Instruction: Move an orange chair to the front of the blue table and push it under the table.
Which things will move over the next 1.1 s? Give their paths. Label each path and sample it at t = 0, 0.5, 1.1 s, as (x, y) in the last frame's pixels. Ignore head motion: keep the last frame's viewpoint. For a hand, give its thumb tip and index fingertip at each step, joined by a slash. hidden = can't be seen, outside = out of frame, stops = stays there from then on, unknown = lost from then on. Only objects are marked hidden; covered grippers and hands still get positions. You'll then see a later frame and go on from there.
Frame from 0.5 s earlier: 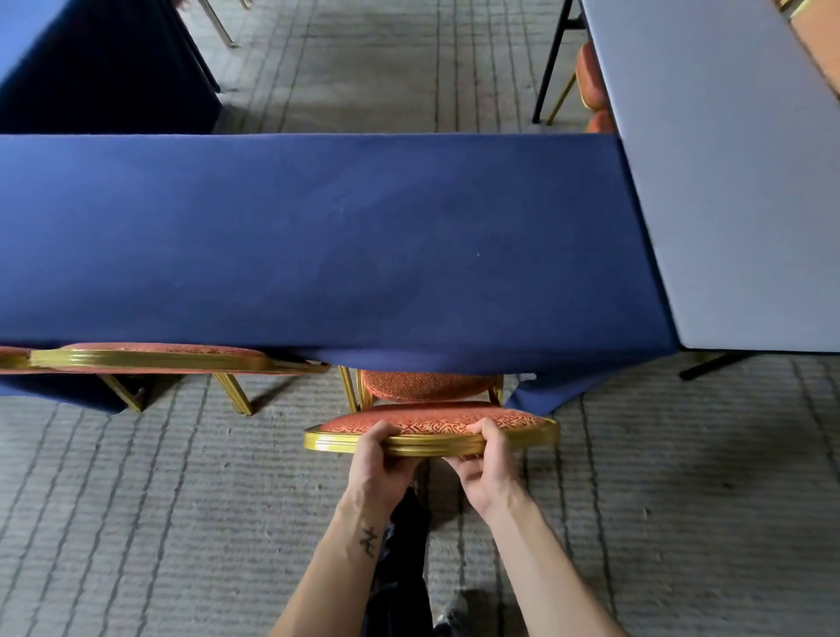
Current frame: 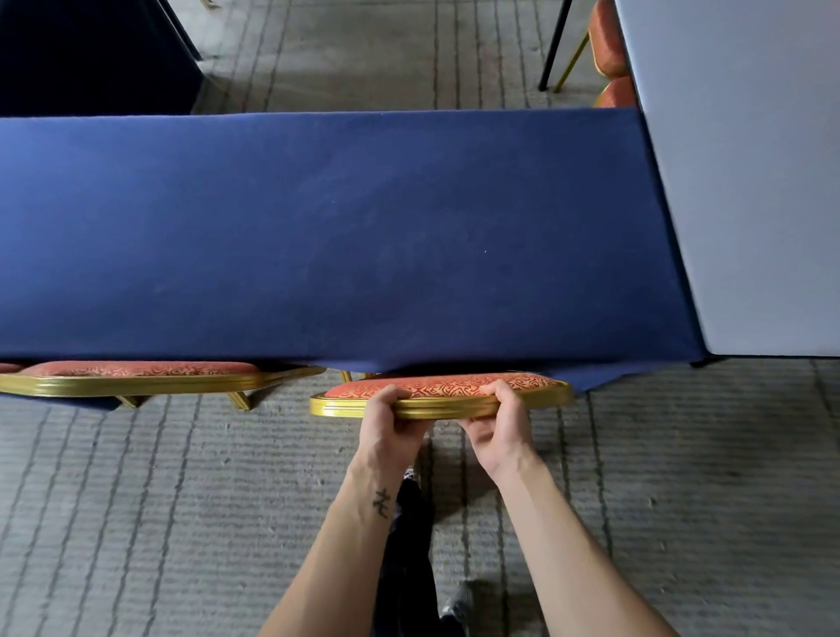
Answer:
orange chair with gold frame: (442, 398) (429, 381) (427, 387)
left hand: (415, 396)/(419, 396) (402, 377)/(404, 373) (388, 359)/(413, 381)
right hand: (476, 388)/(479, 390) (461, 375)/(462, 371) (473, 374)/(456, 372)

